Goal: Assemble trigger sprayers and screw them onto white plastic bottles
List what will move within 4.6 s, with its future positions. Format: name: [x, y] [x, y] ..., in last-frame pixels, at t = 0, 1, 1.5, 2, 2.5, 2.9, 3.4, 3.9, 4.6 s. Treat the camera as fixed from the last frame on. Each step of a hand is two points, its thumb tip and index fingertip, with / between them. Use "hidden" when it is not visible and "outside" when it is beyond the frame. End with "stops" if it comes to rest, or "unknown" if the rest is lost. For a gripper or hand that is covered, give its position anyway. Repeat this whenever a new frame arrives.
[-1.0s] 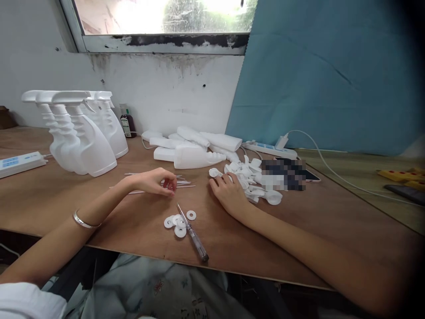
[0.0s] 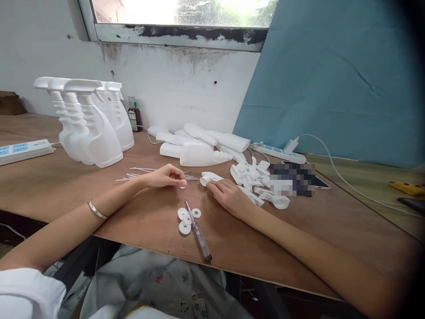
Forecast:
white trigger sprayer head: [210, 179] [194, 186] [195, 186] [196, 191] [197, 193] [198, 195] stops
white round washer: [183, 183] [189, 184] [194, 184] [196, 188] [197, 190] [198, 191] [199, 192] [198, 193] hidden
left hand: [188, 187]/[184, 189] [198, 189]/[195, 182] [195, 195]/[196, 180] [197, 202]/[192, 191] [198, 204]/[194, 194] [198, 206]/[195, 197] [199, 207]/[194, 198] [200, 206]/[196, 193] [199, 205]/[201, 191]
right hand: [215, 190]/[207, 187] [210, 190]/[205, 191] [210, 187]/[206, 187] [203, 201]/[199, 189] [203, 201]/[198, 195] [203, 201]/[199, 198] [203, 201]/[198, 198] [202, 203]/[202, 186] [203, 202]/[201, 188]

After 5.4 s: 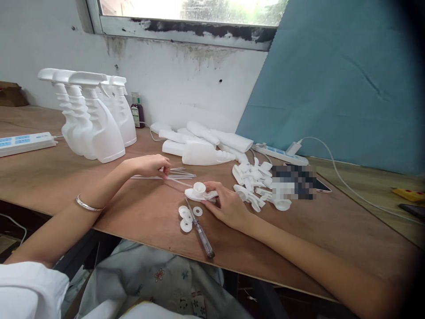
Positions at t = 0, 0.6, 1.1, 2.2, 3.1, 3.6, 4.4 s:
thin white dip tube: [174, 179] [169, 135] [175, 132] [196, 131] [202, 125] [200, 127] [223, 123]
left hand: [166, 177]/[165, 177] [169, 139]/[166, 137] [173, 166]/[171, 165] [205, 182]/[204, 181] [210, 175]/[206, 181] [205, 180]/[203, 180] [202, 181]/[204, 183]

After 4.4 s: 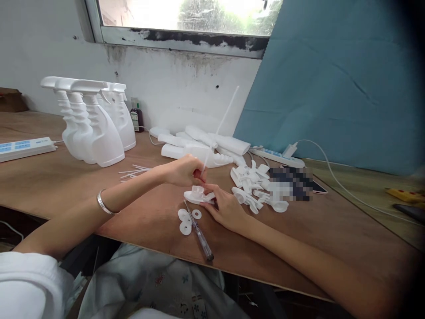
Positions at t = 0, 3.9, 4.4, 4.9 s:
white plastic bottle: [207, 158] [153, 138] [162, 149] hidden
white trigger sprayer head: [198, 196] [233, 186] [235, 206] [232, 196]
thin white dip tube: [220, 128] [200, 146] [214, 168] [215, 178]
left hand: [201, 184]/[203, 186] [135, 134]/[140, 134] [143, 134]/[147, 138] unknown
right hand: [204, 202]/[204, 190] [241, 186]/[226, 190] [227, 181]/[227, 207] [224, 173]/[223, 200]

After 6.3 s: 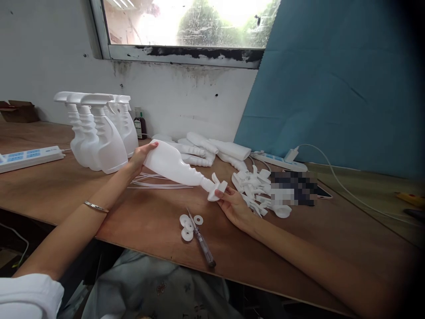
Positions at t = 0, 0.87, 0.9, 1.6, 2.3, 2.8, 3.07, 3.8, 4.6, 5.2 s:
white plastic bottle: [171, 164] [178, 168] [178, 168] [182, 163] [184, 163] [182, 165] [182, 165] [182, 165] [184, 169] [179, 162]
white trigger sprayer head: [218, 189] [227, 191] [226, 191] [230, 191] [229, 192] [228, 193] [228, 193] [229, 193] [228, 193] [221, 200]
left hand: [158, 143]/[160, 148] [162, 146]/[158, 150] [162, 146]/[158, 150] [160, 144]/[158, 152] [165, 161]/[164, 147] [159, 146]/[156, 149] [158, 151]/[162, 146] [163, 157]/[163, 140] [167, 162]/[170, 154] [162, 157]/[158, 153]

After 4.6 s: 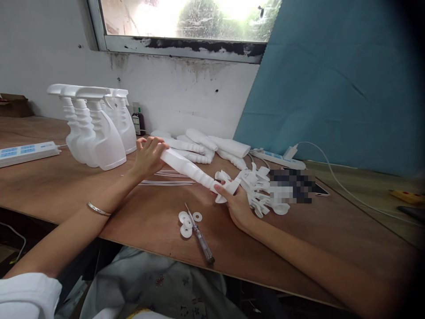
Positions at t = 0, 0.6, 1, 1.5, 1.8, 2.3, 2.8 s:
white plastic bottle: [183, 166] [178, 158] [180, 159] [161, 164] [160, 172] [161, 173] [150, 127]
white trigger sprayer head: [227, 190] [221, 197] [221, 196] [215, 196] [212, 199] [213, 194] [167, 110]
left hand: [166, 158]/[169, 150] [160, 154]/[157, 149] [175, 163]/[180, 158] [203, 185]/[216, 179] [204, 187]/[215, 182] [201, 181]/[200, 181] [160, 127]/[159, 114]
right hand: [217, 186]/[221, 183] [215, 184]/[215, 183] [217, 182]/[216, 182] [217, 182]/[214, 180] [215, 183]/[212, 189] [224, 179]/[208, 192] [221, 181]/[210, 195]

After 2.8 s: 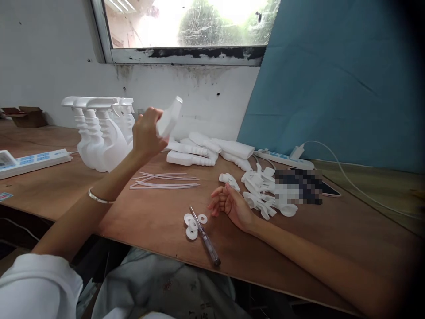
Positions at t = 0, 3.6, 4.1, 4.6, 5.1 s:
white plastic bottle: [154, 133] [140, 139] stops
white trigger sprayer head: [170, 116] [133, 104] stops
clear-handled screwdriver: [206, 238] [206, 238] [206, 238] [206, 238] [207, 212]
left hand: [164, 132]/[163, 120] [158, 155]/[162, 155] [157, 155]/[164, 152] [182, 187]/[181, 187] [189, 224]/[184, 214]

